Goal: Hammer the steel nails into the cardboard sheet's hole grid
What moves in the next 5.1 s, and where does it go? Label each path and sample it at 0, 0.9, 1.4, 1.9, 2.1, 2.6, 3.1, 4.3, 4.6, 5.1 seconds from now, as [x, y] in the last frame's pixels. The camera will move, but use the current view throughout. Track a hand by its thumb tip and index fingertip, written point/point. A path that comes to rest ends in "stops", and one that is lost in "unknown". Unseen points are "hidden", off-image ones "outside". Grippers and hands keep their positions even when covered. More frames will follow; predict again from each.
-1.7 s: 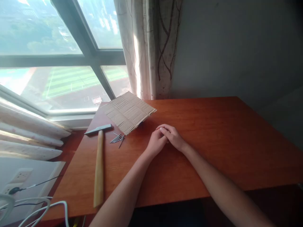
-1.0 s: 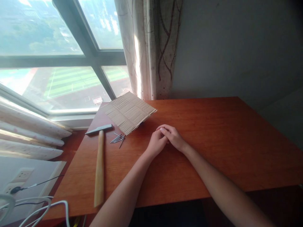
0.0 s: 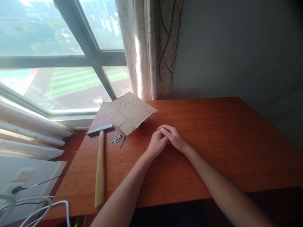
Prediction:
left hand: [168, 137]/[171, 138] [168, 137]/[171, 138] [168, 137]/[170, 139] [168, 136]/[171, 138] [168, 136]/[171, 138] [168, 137]/[170, 138] [167, 137]/[171, 138] [153, 147]/[155, 146] [125, 150]/[125, 145] [106, 149]/[98, 149]
right hand: [161, 129]/[158, 132] [161, 129]/[158, 132] [161, 129]/[158, 132] [161, 129]/[158, 132] [161, 129]/[158, 132] [161, 129]/[157, 132] [161, 129]/[157, 132] [165, 129]/[161, 125] stops

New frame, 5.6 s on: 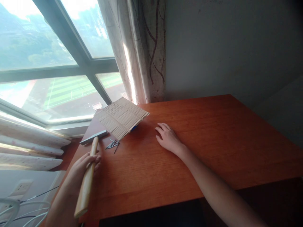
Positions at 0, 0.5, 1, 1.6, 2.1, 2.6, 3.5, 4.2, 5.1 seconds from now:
wooden-handled hammer: [91, 165] [101, 154] [159, 141] [168, 139] [186, 131] [188, 130] [187, 130] [180, 115] [180, 115]
cardboard sheet with hole grid: [122, 117] [122, 117] [122, 117] [122, 117] [122, 117] [122, 117] [123, 118] [154, 137] [154, 138]
left hand: [97, 155]/[97, 152] [114, 151]/[106, 147] [162, 141]/[161, 134] [174, 146]/[167, 132] [172, 153]/[173, 146] [171, 154]/[173, 148] [128, 115]/[125, 111] [156, 143]/[159, 133] [110, 143]/[112, 145]
right hand: [157, 135]/[155, 129] [159, 130]/[157, 126] [161, 125]/[157, 128] [163, 123]/[163, 126] [178, 117]/[181, 122] [179, 117]/[182, 122] [179, 118]/[182, 123] [183, 112]/[179, 111] [167, 123]/[163, 122]

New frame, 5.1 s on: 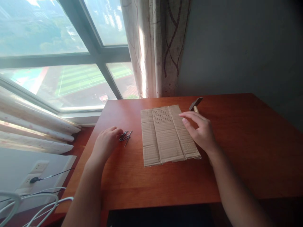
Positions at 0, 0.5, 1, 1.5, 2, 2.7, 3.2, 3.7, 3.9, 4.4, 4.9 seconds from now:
left hand: [120, 135]/[122, 137] [124, 134]/[124, 135] [130, 132]/[129, 135] [125, 139]/[123, 142] [129, 139]/[126, 142] [129, 140]/[128, 143] [127, 138]/[126, 139] [130, 131]/[126, 125] [132, 128]/[128, 124] [127, 126]/[124, 122] [124, 127]/[122, 125]

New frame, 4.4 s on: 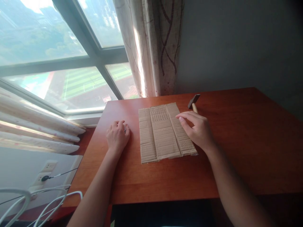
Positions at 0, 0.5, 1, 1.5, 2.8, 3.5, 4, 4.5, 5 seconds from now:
left hand: [127, 126]/[124, 122] [123, 127]/[122, 124] [123, 137]/[123, 134] [124, 136]/[124, 134] [128, 129]/[128, 126] [129, 126]/[128, 124] [122, 132]/[121, 129] [122, 137]/[123, 134] [127, 128]/[126, 125]

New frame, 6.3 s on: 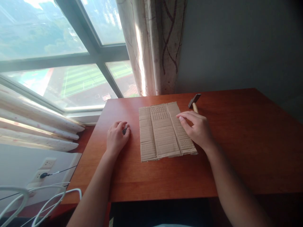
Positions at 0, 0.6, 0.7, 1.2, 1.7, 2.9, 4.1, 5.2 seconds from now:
wooden-handled hammer: [196, 108] [196, 108] [196, 108] [196, 108] [196, 108] [201, 126] [201, 126] [199, 112]
single steel nail: hidden hidden hidden hidden [122, 135] [166, 114] [167, 116] [168, 116]
left hand: [128, 127]/[127, 124] [123, 132]/[123, 127] [120, 133]/[120, 130] [122, 136]/[122, 137] [123, 135]/[123, 136] [165, 115]/[166, 115] [166, 117]/[168, 117] [166, 117]/[168, 118]
right hand: [182, 118]/[176, 119] [182, 117]/[177, 118] [183, 117]/[178, 118] [190, 112]/[185, 113] [203, 108]/[199, 107] [194, 114]/[194, 109] [194, 114]/[193, 116] [192, 112]/[193, 116]

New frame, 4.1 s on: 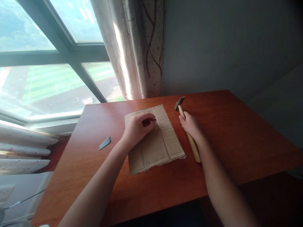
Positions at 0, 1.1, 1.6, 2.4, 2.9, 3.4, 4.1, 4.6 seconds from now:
wooden-handled hammer: [187, 129] [185, 119] [187, 120] [187, 124] [189, 122] [182, 125] [191, 110] [209, 111]
left hand: [154, 123]/[155, 123] [154, 123]/[156, 123] [154, 123]/[156, 123] [154, 124]/[154, 125] [150, 126]/[151, 122] [150, 132]/[151, 127] stops
right hand: [181, 116]/[179, 118] [178, 117]/[180, 121] [179, 118]/[178, 119] [177, 121]/[176, 122] [182, 120]/[179, 118] [176, 123]/[175, 123] [192, 107]/[189, 111] [202, 102]/[204, 117]

